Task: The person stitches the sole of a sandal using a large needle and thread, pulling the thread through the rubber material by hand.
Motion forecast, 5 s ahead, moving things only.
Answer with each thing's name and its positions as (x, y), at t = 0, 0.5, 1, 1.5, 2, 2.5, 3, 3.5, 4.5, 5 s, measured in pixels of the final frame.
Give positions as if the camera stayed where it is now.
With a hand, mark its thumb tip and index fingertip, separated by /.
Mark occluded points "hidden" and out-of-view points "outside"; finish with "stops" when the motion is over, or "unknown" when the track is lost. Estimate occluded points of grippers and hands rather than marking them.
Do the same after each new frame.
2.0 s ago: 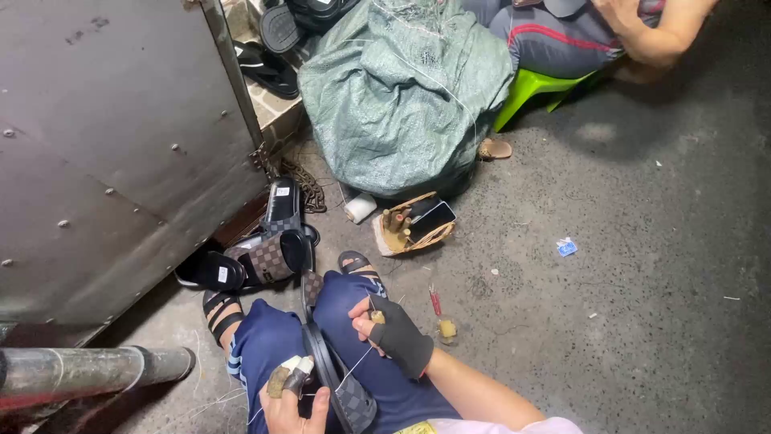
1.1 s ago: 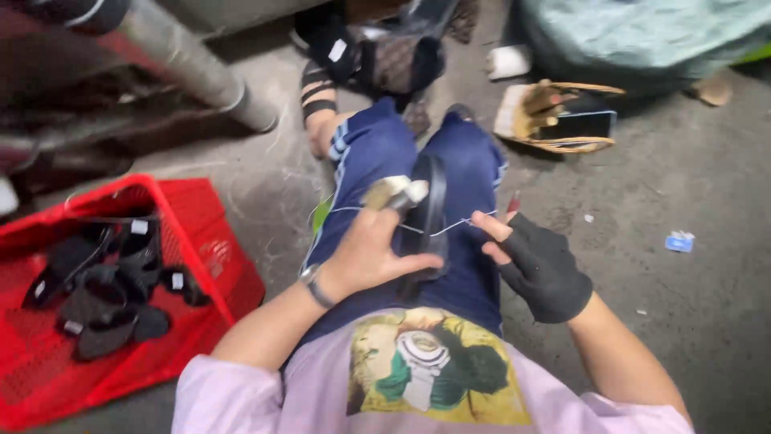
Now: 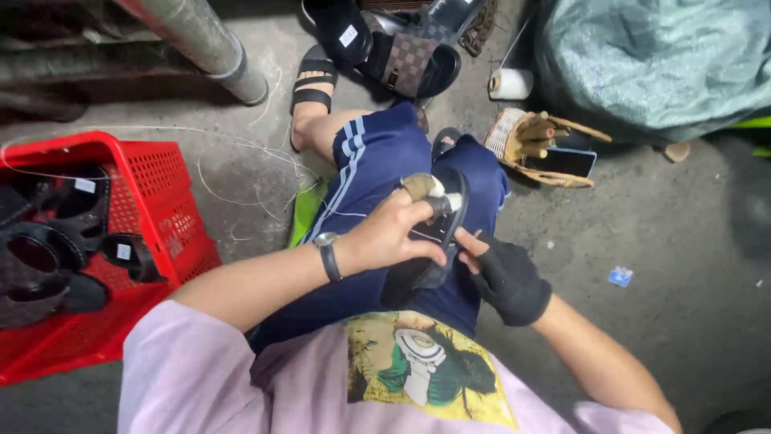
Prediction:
black-soled slide sandal with checkered strap: (431, 236) (423, 237) (412, 241) (426, 239) (445, 227) (468, 239) (462, 238) (488, 233) (429, 250) (461, 260)
wooden-handled stitching needle (awl): (470, 245) (469, 247) (464, 260) (460, 255) (501, 272) (495, 281) (484, 296) (510, 299) (543, 288) (488, 281)
long white thread: (424, 236) (429, 241) (416, 250) (431, 245) (467, 243) (462, 266) (462, 279) (487, 295) (454, 259) (448, 259)
left hand: (451, 268)/(433, 222) (447, 270)/(433, 230) (437, 283)/(419, 234) (421, 246)/(410, 220) (460, 260)/(449, 265) (480, 303)/(470, 248) (472, 271)/(454, 255) (484, 312)/(469, 298) (409, 265)/(389, 237) (431, 181)/(441, 203)
right hand: (464, 258)/(460, 227) (465, 259)/(460, 231) (459, 269)/(456, 242) (448, 266)/(448, 242) (502, 295)/(475, 264) (468, 283)/(467, 274) (460, 296)/(460, 292) (484, 299)/(482, 281) (530, 296)/(534, 255) (486, 274)/(472, 268)

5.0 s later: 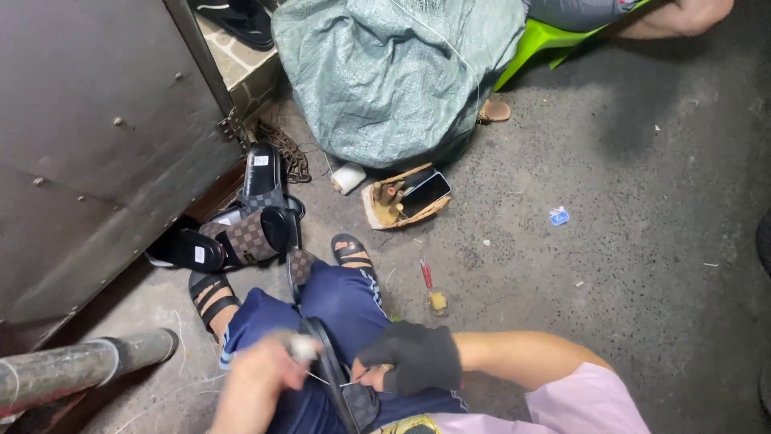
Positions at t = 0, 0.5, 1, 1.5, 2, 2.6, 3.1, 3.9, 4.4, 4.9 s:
black-soled slide sandal with checkered strap: (339, 380) (316, 361) (313, 370) (312, 364) (306, 364) (330, 372) (330, 361) (318, 360) (332, 357) (316, 361)
wooden-handled stitching needle (awl): (373, 374) (362, 364) (351, 354) (363, 345) (348, 350) (345, 370) (349, 359) (356, 345) (345, 359) (365, 345)
long white thread: (334, 383) (330, 361) (318, 379) (309, 380) (322, 365) (322, 371) (332, 365) (305, 378) (328, 368) (340, 362)
left hand: (276, 338)/(307, 339) (303, 363)/(269, 325) (335, 395)/(298, 385) (335, 385)/(299, 367) (322, 399)/(291, 390) (315, 383)/(298, 369) (282, 378)/(276, 375) (328, 379)/(298, 375) (328, 373)/(297, 345) (332, 390)/(332, 406)
right hand: (365, 373)/(355, 375) (371, 350)/(351, 337) (362, 365)/(334, 354) (362, 352)/(357, 334) (349, 365)/(334, 342) (339, 379)/(330, 360) (379, 348)/(353, 344) (359, 353)/(342, 339) (350, 366)/(330, 354) (380, 362)/(361, 357)

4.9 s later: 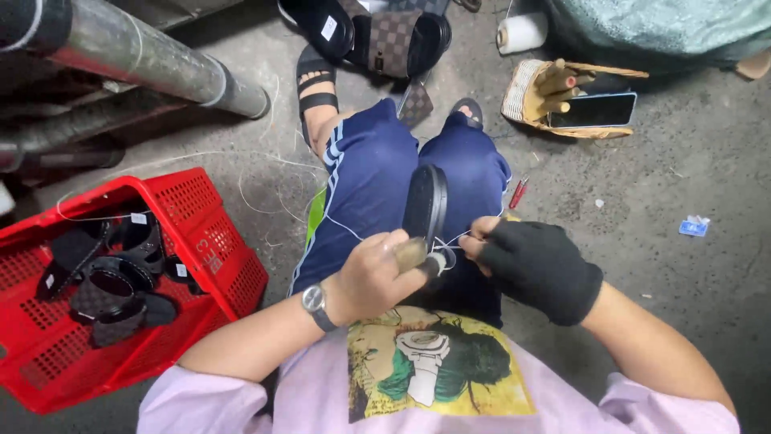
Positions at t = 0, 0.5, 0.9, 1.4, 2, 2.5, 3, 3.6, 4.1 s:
black-soled slide sandal with checkered strap: (424, 229) (423, 236) (439, 217) (431, 232) (429, 228) (430, 234) (424, 230) (426, 235) (419, 232)
wooden-handled stitching needle (awl): (472, 245) (609, 211) (473, 255) (462, 236) (469, 240) (471, 248) (476, 261) (470, 254) (514, 219)
long white thread: (443, 245) (447, 246) (435, 231) (433, 240) (421, 238) (434, 234) (446, 246) (440, 253) (437, 246)
left hand: (431, 267)/(418, 279) (427, 271)/(397, 248) (444, 172)/(442, 200) (431, 256)/(403, 221) (440, 257)/(415, 229) (441, 250)/(433, 220) (428, 260)/(421, 276) (423, 275)/(407, 288) (419, 259)/(394, 253)
right hand: (477, 269)/(462, 252) (595, 255)/(639, 227) (469, 264)/(455, 249) (477, 256)/(453, 225) (465, 246)/(466, 229) (474, 260)/(456, 233) (492, 265)/(471, 252) (477, 270)/(461, 249) (519, 235)/(519, 192)

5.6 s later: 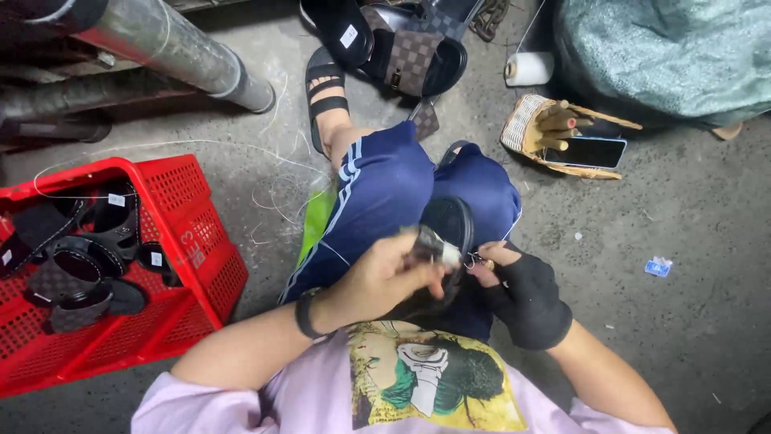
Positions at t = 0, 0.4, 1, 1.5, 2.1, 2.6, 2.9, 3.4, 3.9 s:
black-soled slide sandal with checkered strap: (438, 251) (446, 251) (446, 256) (445, 253) (438, 254) (450, 267) (445, 276) (461, 298) (434, 277)
wooden-handled stitching needle (awl): (481, 262) (549, 252) (516, 258) (486, 264) (541, 247) (495, 277) (476, 268) (498, 297) (491, 354)
long white thread: (467, 258) (488, 257) (492, 259) (459, 264) (457, 261) (471, 241) (442, 266) (460, 289) (468, 329)
left hand: (445, 275)/(443, 264) (464, 274)/(457, 259) (454, 286)/(444, 291) (451, 283)/(427, 290) (421, 266)/(390, 271) (462, 85)/(468, 125) (442, 280)/(434, 220) (482, 337)/(472, 270) (438, 317)/(453, 276)
right hand: (473, 270)/(473, 249) (548, 301)/(506, 262) (683, 242)/(682, 233) (489, 278)/(480, 262) (546, 263)/(532, 236) (492, 286)/(474, 262) (503, 290)/(467, 261) (494, 306)/(492, 280) (481, 352)/(488, 346)

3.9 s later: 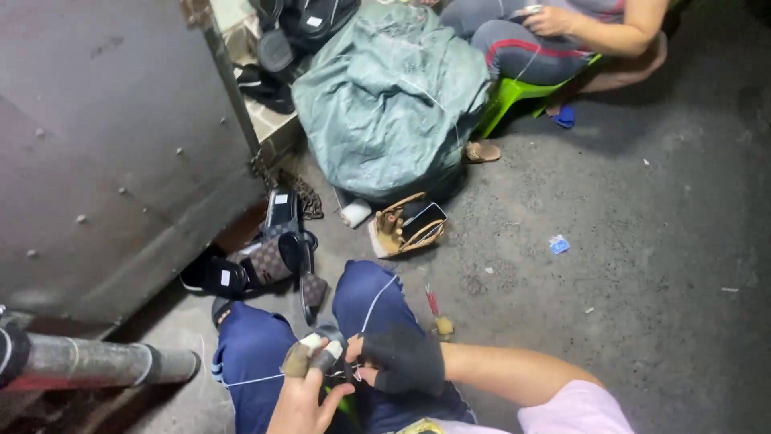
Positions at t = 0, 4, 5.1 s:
black-soled slide sandal with checkered strap: (329, 359) (304, 321) (317, 317)
wooden-handled stitching needle (awl): (361, 364) hidden (391, 296)
long white thread: (357, 368) (363, 284) (351, 312)
left hand: (353, 385)/(333, 346) (286, 334)/(300, 342) (340, 325)/(334, 329)
right hand: (359, 370)/(350, 359) (339, 328)/(328, 319) (400, 311)/(373, 302)

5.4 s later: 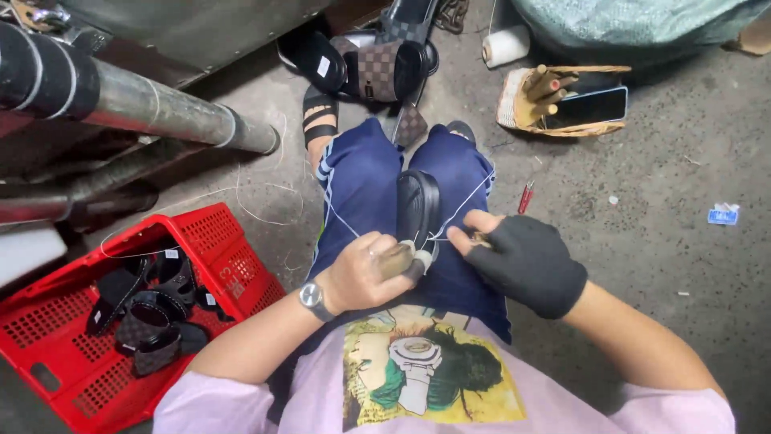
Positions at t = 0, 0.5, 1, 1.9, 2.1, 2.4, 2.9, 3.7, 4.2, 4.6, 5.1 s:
black-soled slide sandal with checkered strap: (417, 219) (414, 222) (414, 220) (414, 214) (413, 213) (411, 213) (405, 222) (401, 263) (414, 260) (408, 251) (403, 261)
wooden-handled stitching needle (awl): (475, 240) (466, 263) (468, 242) (461, 220) (457, 220) (455, 221) (444, 220) (461, 255) (451, 264) (463, 269) (556, 190)
long white thread: (434, 239) (429, 248) (428, 240) (415, 222) (412, 221) (409, 221) (402, 222) (403, 283) (424, 263) (432, 264) (430, 267)
left hand: (429, 278)/(409, 279) (421, 272)/(400, 278) (412, 247)/(388, 265) (418, 258)/(412, 159) (433, 259)/(422, 158) (424, 264)/(404, 199) (428, 268)/(408, 201) (422, 300)/(407, 284) (421, 269)/(415, 229) (419, 276)/(414, 288) (415, 277)/(384, 244)
right hand: (470, 256)/(448, 233) (466, 270)/(449, 253) (448, 274)/(443, 204) (470, 239)/(443, 212) (467, 235)/(440, 205) (474, 235)/(441, 204) (442, 225)/(438, 200) (456, 260)/(455, 238) (453, 269)/(434, 249) (467, 283)/(447, 265) (566, 217)/(559, 191)

